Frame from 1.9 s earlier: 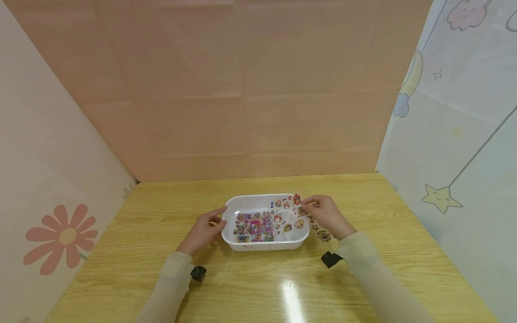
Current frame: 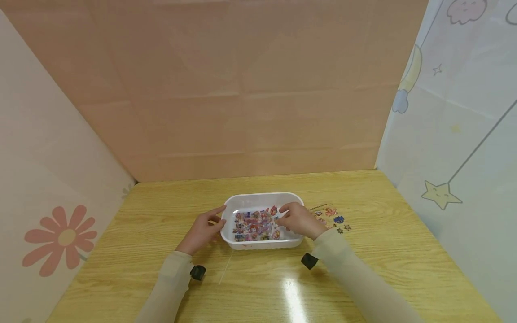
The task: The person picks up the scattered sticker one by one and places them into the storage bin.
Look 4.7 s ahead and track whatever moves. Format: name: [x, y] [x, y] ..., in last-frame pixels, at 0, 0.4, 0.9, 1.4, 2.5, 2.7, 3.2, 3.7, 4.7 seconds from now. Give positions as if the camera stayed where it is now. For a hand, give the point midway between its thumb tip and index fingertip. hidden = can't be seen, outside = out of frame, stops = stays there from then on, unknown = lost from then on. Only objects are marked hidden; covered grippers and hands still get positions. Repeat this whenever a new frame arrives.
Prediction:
right hand: [281, 219] [281, 220] [282, 217] [295, 209] [334, 212] [333, 216] stops

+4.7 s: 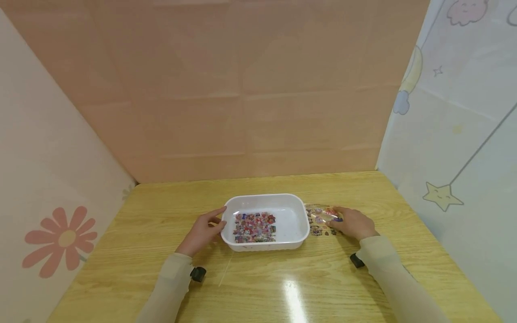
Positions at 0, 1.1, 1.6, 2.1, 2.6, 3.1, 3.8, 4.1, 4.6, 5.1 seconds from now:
clear sticker sheet with blue and orange designs: [324, 220] [325, 220] [326, 218] [329, 213] [332, 205] [328, 200] [306, 203] [298, 206] [286, 210] [274, 214]
right hand: [336, 218] [343, 216] [348, 211] [352, 205] [356, 200] [353, 196] [330, 196] [321, 198] [308, 202] [295, 208]

